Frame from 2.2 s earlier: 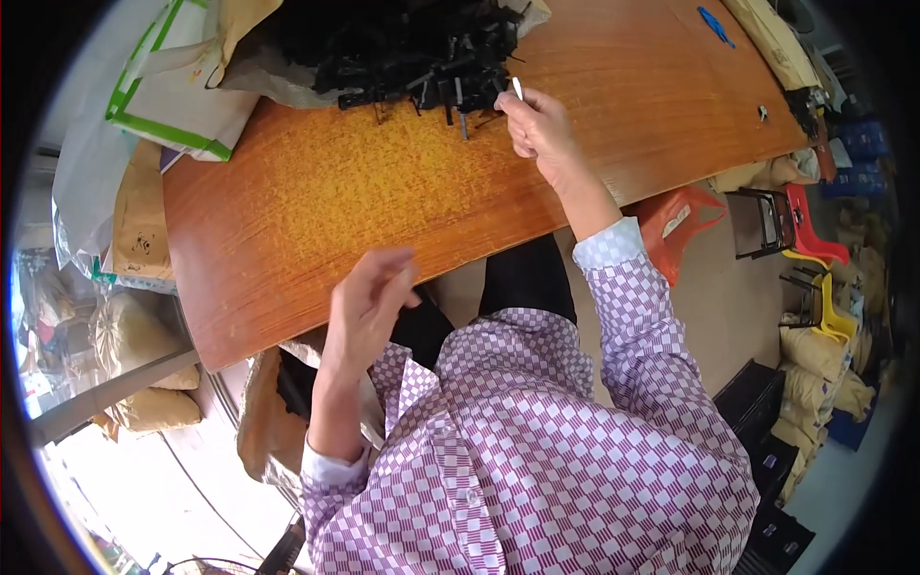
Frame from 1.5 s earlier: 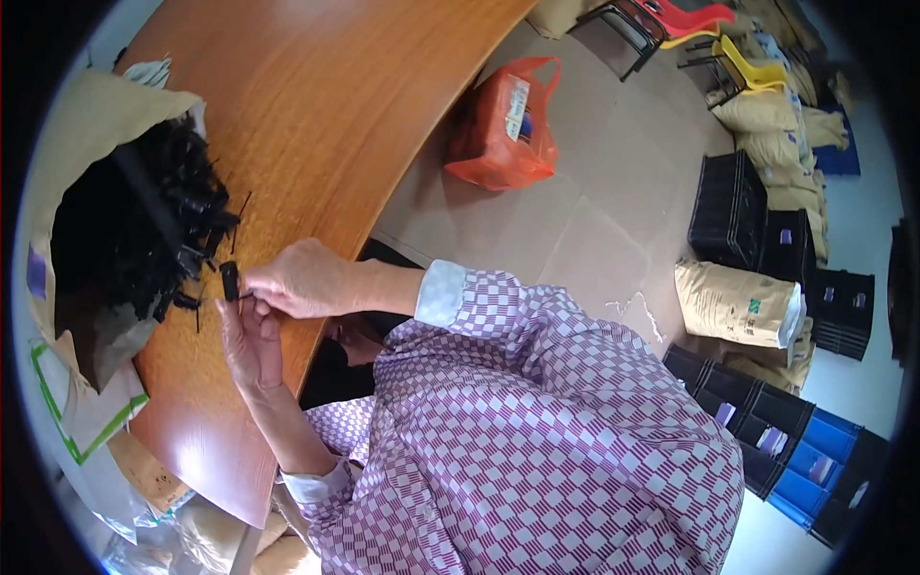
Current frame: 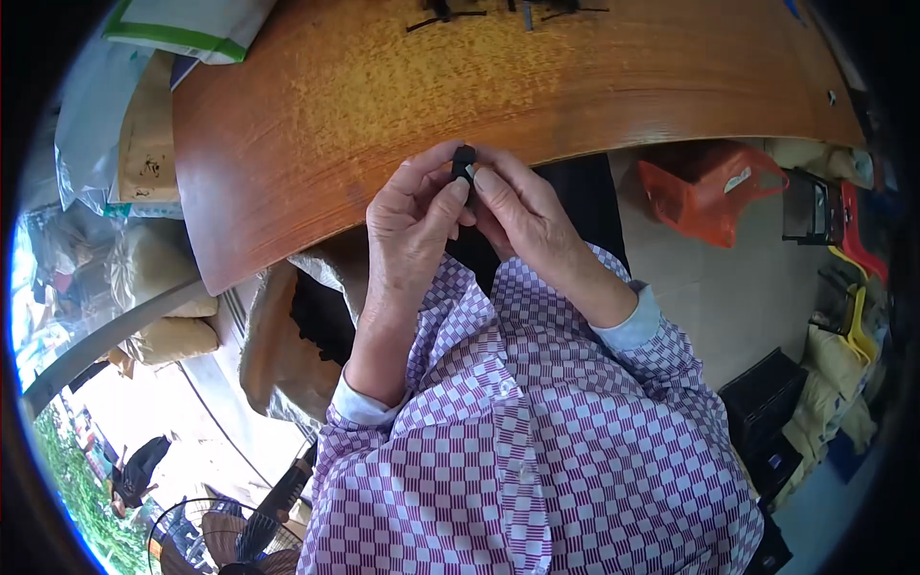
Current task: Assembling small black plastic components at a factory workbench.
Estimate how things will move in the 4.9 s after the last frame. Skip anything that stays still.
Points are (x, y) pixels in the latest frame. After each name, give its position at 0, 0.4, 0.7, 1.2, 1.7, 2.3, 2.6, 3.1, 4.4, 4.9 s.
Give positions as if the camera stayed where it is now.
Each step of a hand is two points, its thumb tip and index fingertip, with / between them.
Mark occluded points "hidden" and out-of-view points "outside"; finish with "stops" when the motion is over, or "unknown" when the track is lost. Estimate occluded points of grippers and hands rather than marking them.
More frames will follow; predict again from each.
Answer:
small flat metal tool: (471, 171) (449, 170) (447, 161) (511, 120) (500, 134) (451, 167) (468, 120) (492, 56) (434, 133) (528, 95)
black plastic component: (463, 167) (446, 164) (442, 157) (428, 154) (468, 165) (440, 175) (408, 160) (431, 164) hidden (432, 188)
black plastic component: (440, 7) (440, 7) (440, 7) (440, 7) (440, 7) (440, 7) (440, 7) (445, 36) (419, 135) (448, 121)
left hand: (462, 185)/(455, 146) (450, 185)/(442, 150) (441, 182)/(436, 139) (419, 162)/(417, 125) (480, 189)/(471, 133) (448, 187)/(435, 157) (418, 152)/(411, 149) (435, 107)/(436, 93) (431, 145)/(419, 119) (433, 123)/(440, 85)
right hand: (482, 171)/(455, 159) (456, 172)/(439, 160) (448, 167)/(436, 149) (479, 153)/(468, 142) (472, 163)/(479, 172) (453, 170)/(454, 178) (455, 115)/(459, 102) (494, 67)/(504, 63) (441, 146)/(438, 138) (493, 123)/(487, 115)

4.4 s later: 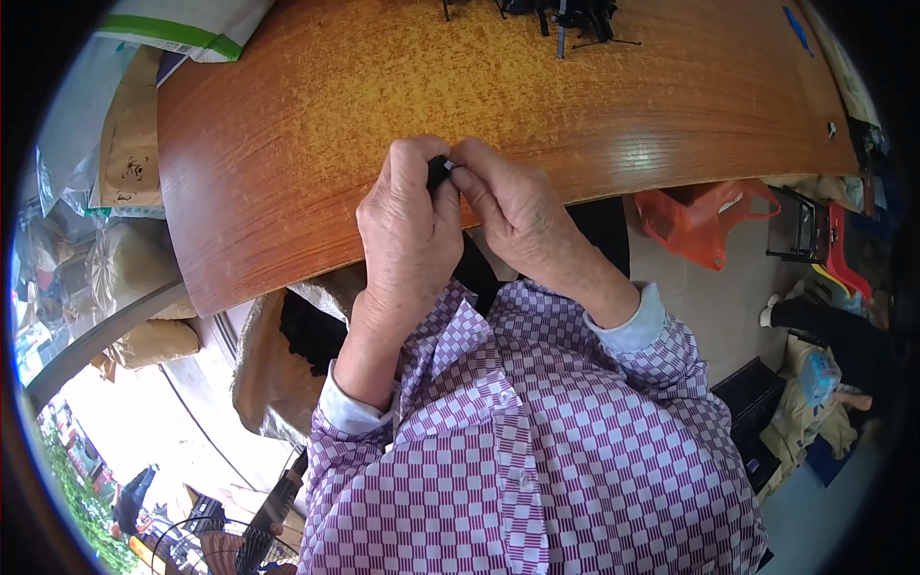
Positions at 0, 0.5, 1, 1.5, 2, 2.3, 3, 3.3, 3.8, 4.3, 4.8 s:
small flat metal tool: (450, 165) (556, 135) (540, 150) (453, 188) (535, 50) outside (585, 18) (573, 22) (545, 118) (459, 162) (468, 157)
black plastic component: (438, 172) (490, 163) (537, 198) (448, 184) hidden hidden hidden hidden hidden hidden hidden
black plastic component: hidden hidden hidden hidden hidden hidden hidden hidden (494, 113) (434, 159) (457, 162)
left hand: (444, 177)/(436, 150) (455, 161)/(462, 114) (521, 214)/(529, 157) (452, 203)/(441, 149) (343, 290)/(335, 256) (305, 337)/(296, 310) (524, 125)/(520, 97) (540, 93)/(517, 64) (511, 129)/(493, 99) (456, 171)/(438, 139) (461, 175)/(450, 143)
right hand: (457, 181)/(453, 170) (518, 164)/(510, 152) (518, 178)/(503, 170) (463, 188)/(437, 166) (426, 212)/(420, 178) (552, 11)/(570, 4) (574, 27)/(595, 18) (565, 31)/(571, 31) (522, 133)/(519, 133) (470, 161)/(466, 162) (476, 165)/(468, 161)

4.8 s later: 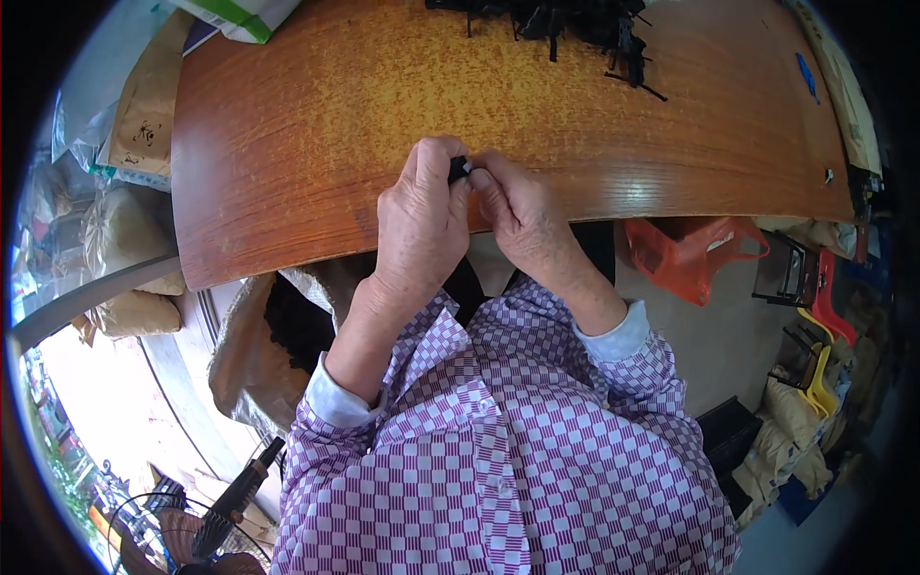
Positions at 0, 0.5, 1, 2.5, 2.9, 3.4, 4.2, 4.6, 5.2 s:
small flat metal tool: (469, 167) (546, 152) (519, 152) hidden (617, 115) (550, 187) (518, 185) (524, 180) (536, 168)
black plastic component: (457, 170) (467, 152) (486, 194) (289, 291) hidden hidden hidden hidden hidden
black plastic component: (634, 65) (634, 65) (634, 65) (634, 65) (590, 95) (496, 161) (505, 181) (506, 162) (505, 215)
left hand: (460, 183)/(454, 151) (460, 148)/(470, 116) (482, 194)/(497, 149) (294, 301)/(294, 272) (410, 247)/(383, 183) (514, 177)/(502, 134) (513, 197)/(509, 168) (520, 177)/(516, 147) (497, 209)/(519, 167)
right hand: (475, 175)/(468, 170) (521, 163)/(507, 158) (503, 181)/(482, 175) (586, 127)/(599, 102) (611, 126)/(614, 123) (534, 195)/(533, 188) (526, 195)/(526, 193) (542, 183)/(530, 172) (522, 203)/(507, 196)

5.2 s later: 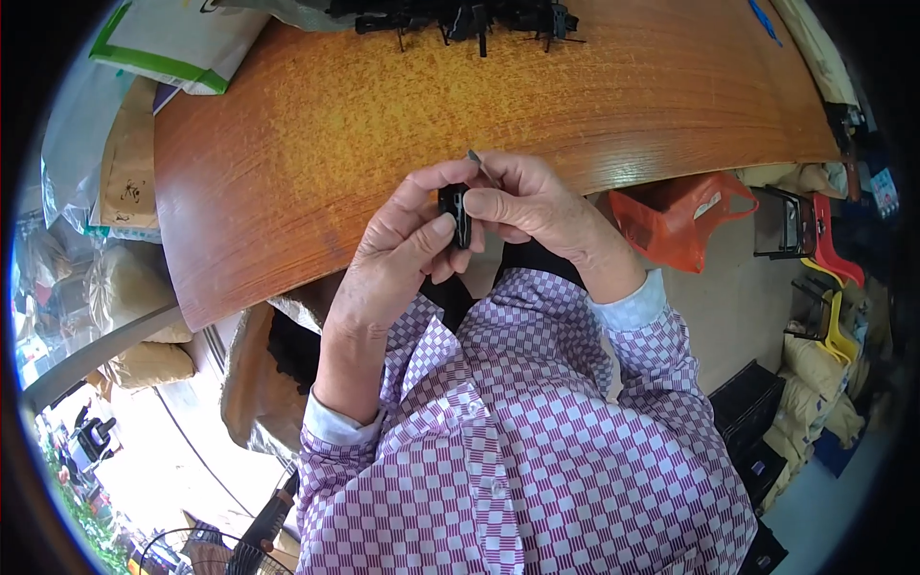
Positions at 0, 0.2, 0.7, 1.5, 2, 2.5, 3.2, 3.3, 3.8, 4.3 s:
small flat metal tool: (479, 162) (485, 162) (419, 203) hidden hidden hidden hidden hidden hidden hidden
black plastic component: (456, 214) (453, 213) (403, 204) hidden hidden hidden hidden hidden hidden hidden
black plastic component: hidden hidden hidden hidden hidden hidden (391, 30) (395, 36) (345, 171) (396, 208)
left hand: (448, 210)/(465, 166) (452, 222)/(461, 173) (404, 224)/(400, 178) (304, 275)/(274, 252) (328, 342)/(314, 329) (294, 343)/(290, 343) (385, 43)/(383, 16) (388, 47)/(386, 19) (343, 176)/(334, 161) (414, 235)/(395, 178)
right hand: (469, 199)/(457, 195) (460, 204)/(444, 184) (426, 202)/(400, 199) (300, 260)/(296, 264) (300, 240)/(299, 238) (381, 189)/(375, 179) (539, 42)/(538, 28) (530, 42)/(530, 31) (397, 169)/(381, 149) (413, 219)/(420, 205)

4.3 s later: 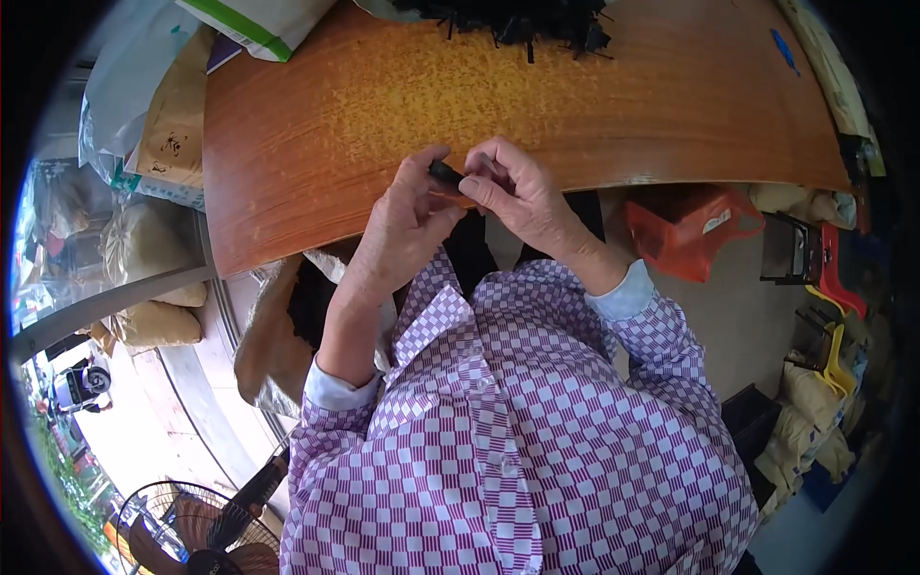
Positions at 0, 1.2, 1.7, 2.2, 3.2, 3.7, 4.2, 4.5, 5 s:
small flat metal tool: hidden (463, 179) (516, 160) (510, 166) (447, 184) (451, 163) (446, 168) (422, 174) (598, 26)
black plastic component: (447, 177) (453, 182) (445, 172) (477, 204) (446, 185) (443, 160) (443, 166) (421, 171) hidden
left hand: (459, 202)/(448, 152) (460, 196)/(453, 165) (439, 172)/(443, 136) (470, 201)/(486, 170) (438, 203)/(443, 163) (440, 178)/(433, 137) (441, 185)/(440, 147) (414, 191)/(416, 158) (310, 296)/(305, 273)
right hand: (461, 187)/(468, 176) (464, 186)/(470, 194) (492, 173)/(479, 172) (489, 197)/(478, 188) (451, 185)/(435, 168) (459, 160)/(431, 153) (454, 170)/(431, 163) (425, 177)/(410, 173) (581, 31)/(602, 30)

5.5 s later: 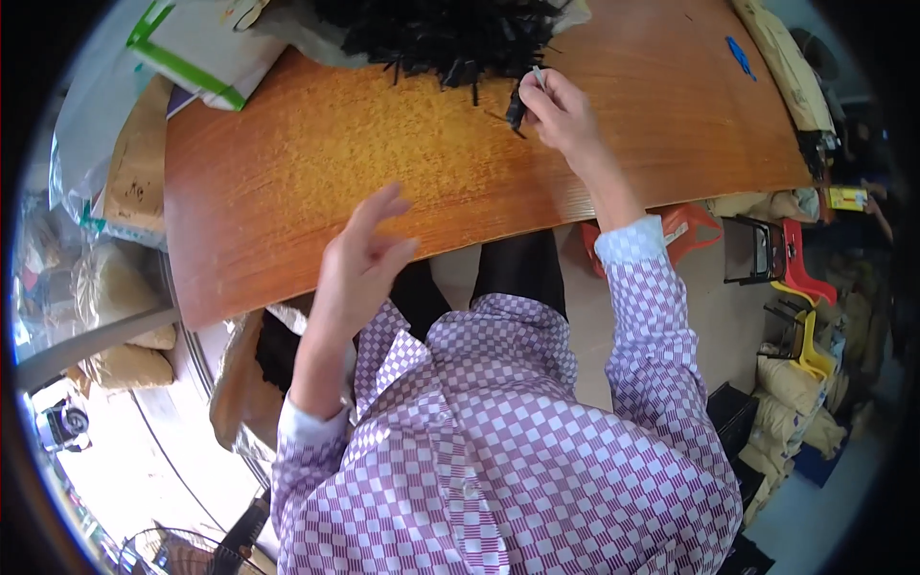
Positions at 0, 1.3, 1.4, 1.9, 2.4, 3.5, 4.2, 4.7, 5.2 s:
small flat metal tool: (539, 78) (413, 212) (409, 209) hidden hidden hidden hidden hidden hidden
black plastic component: (516, 109) (410, 209) (405, 211) (334, 183) (345, 179) (361, 174) (394, 186) (432, 215) (391, 233)
left hand: (409, 241)/(394, 191) (412, 226)/(406, 195) (404, 226)/(402, 193) (340, 195)/(320, 173) (358, 189)/(330, 166) (371, 185)/(346, 161) (404, 189)/(399, 170) (436, 230)/(434, 200) (409, 245)/(391, 204)
right hand: (523, 87)/(521, 94) (417, 215)/(405, 197) (414, 212)/(400, 193) (432, 175)/(419, 162) (424, 166)/(417, 170) (430, 157)/(425, 162) (429, 181)/(428, 187) (434, 209)/(438, 217) (427, 219)/(417, 237)

